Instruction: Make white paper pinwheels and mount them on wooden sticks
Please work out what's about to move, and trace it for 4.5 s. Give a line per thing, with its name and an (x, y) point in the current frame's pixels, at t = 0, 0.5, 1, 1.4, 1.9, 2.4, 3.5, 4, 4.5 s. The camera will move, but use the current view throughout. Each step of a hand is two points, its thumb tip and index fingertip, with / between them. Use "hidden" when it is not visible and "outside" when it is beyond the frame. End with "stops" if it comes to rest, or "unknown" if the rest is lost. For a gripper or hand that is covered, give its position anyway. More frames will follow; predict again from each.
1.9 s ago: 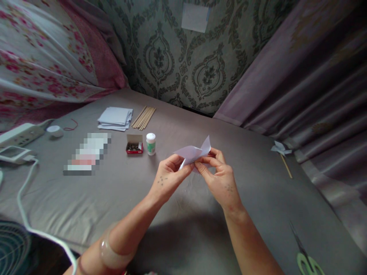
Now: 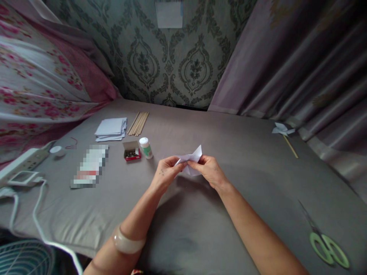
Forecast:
white paper pinwheel: (189, 161) (189, 163) (189, 163) (189, 163) (189, 162) (189, 162) (192, 163) (201, 164) (204, 168)
left hand: (191, 164)/(188, 162) (190, 165)/(188, 165) (191, 165)/(188, 165) (191, 165)/(188, 165) (190, 165)/(187, 166) (191, 164)/(189, 162) (192, 165)/(187, 163) (190, 166)/(187, 161) (124, 122)/(124, 122)
right hand: (187, 162)/(187, 160) (187, 163)/(187, 162) (187, 163)/(188, 163) (187, 163)/(187, 163) (186, 163)/(187, 163) (190, 159)/(190, 158) (191, 162)/(192, 159) (198, 164)/(200, 161) (204, 168)/(203, 167)

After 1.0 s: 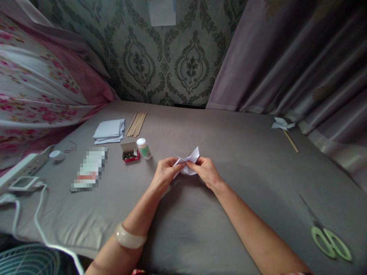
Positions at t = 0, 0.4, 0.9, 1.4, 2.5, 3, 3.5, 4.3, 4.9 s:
white paper pinwheel: (188, 162) (187, 162) (187, 161) (187, 162) (189, 162) (198, 163) (203, 166) stops
wooden stick: hidden hidden hidden hidden hidden hidden hidden (131, 123) (117, 112)
left hand: (189, 164)/(187, 164) (189, 164)/(186, 164) (188, 164)/(186, 165) (189, 163)/(187, 161) (190, 164)/(185, 162) (186, 165)/(185, 160) (120, 124)/(121, 124) (132, 123)/(127, 121) unknown
right hand: (185, 162)/(186, 162) (185, 162)/(186, 162) (184, 162)/(185, 162) (188, 158)/(188, 157) (189, 161)/(190, 158) (196, 163)/(198, 159) (202, 167)/(202, 165) stops

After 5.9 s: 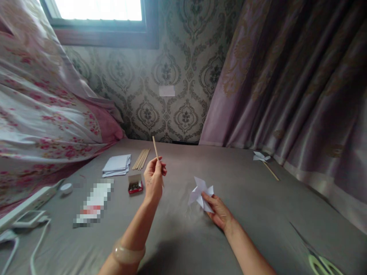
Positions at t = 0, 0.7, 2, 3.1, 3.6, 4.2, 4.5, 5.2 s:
white paper pinwheel: (201, 194) (210, 172) (215, 179) (213, 179) stops
wooden stick: (158, 160) (181, 183) (202, 188) stops
left hand: (162, 159)/(162, 158) (185, 181)/(185, 176) (202, 193)/(206, 188) stops
right hand: (202, 194)/(200, 193) (210, 174)/(210, 173) (209, 172)/(212, 181) (206, 172)/(211, 178) (208, 173)/(211, 178) stops

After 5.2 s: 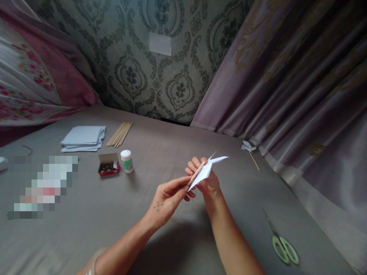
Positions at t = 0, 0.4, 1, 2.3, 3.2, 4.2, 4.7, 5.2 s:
white paper pinwheel: (204, 170) (203, 166) (194, 158) (201, 155) (185, 174) (183, 178) stops
wooden stick: (192, 178) (191, 177) (182, 176) (187, 172) (183, 209) (184, 219) stops
left hand: (192, 188)/(195, 179) (189, 187)/(193, 179) (185, 183)/(187, 173) (187, 182)/(186, 179) (190, 194)/(185, 195) (176, 179)/(176, 175) (176, 178)/(177, 175) (178, 178)/(179, 177)
right hand: (205, 166)/(204, 167) (203, 165)/(199, 163) (195, 160)/(192, 160) (206, 152)/(196, 153) (198, 172)/(192, 181) (192, 176)/(187, 170) (191, 180)/(185, 172) (191, 181)/(185, 173)

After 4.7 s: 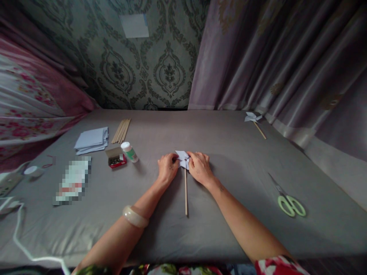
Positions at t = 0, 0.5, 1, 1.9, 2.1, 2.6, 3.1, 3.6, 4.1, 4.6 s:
white paper pinwheel: (185, 160) (185, 159) (186, 160) (185, 159) (186, 160) (185, 161) (185, 160) (185, 161) (185, 161) (186, 150)
wooden stick: (186, 191) (186, 191) (186, 191) (186, 191) (186, 191) (186, 191) (186, 191) (186, 191) (186, 191) (184, 180)
left hand: (177, 160)/(179, 158) (179, 160)/(181, 159) (176, 164)/(179, 161) (183, 166)/(181, 161) (184, 167)/(181, 161) (184, 165)/(181, 162) (181, 165)/(178, 161) (179, 164)/(180, 162) (171, 156)/(171, 156) (171, 156)/(173, 156)
right hand: (191, 160)/(186, 154) (191, 160)/(185, 155) (198, 158)/(195, 158) (195, 160)/(189, 157) (189, 166)/(187, 159) (188, 166)/(187, 159) (188, 165)/(188, 158) (188, 166)/(188, 159) (196, 161)/(199, 166) (183, 170)/(187, 177)

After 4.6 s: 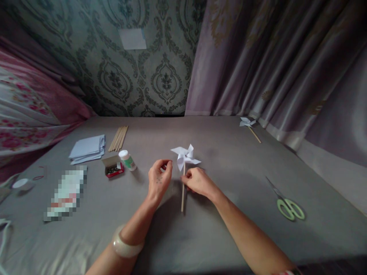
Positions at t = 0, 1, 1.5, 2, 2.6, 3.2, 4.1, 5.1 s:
white paper pinwheel: (185, 157) (191, 134) (185, 135) (189, 136) (197, 138) (195, 137) (195, 137) (170, 131)
wooden stick: (183, 187) (187, 158) (184, 161) (187, 160) (191, 162) (190, 160) (190, 160) (179, 155)
left hand: (170, 163)/(172, 163) (187, 172)/(188, 172) (186, 171)/(187, 172) (188, 172)/(189, 174) (190, 173)/(191, 176) (189, 173)/(191, 175) (188, 173)/(189, 175) (187, 169)/(186, 167)
right hand: (183, 177)/(186, 184) (210, 151)/(209, 146) (203, 158)/(198, 154) (205, 160)/(199, 157) (211, 156)/(209, 144) (212, 161)/(208, 149) (208, 166)/(200, 160) (185, 176)/(184, 177)

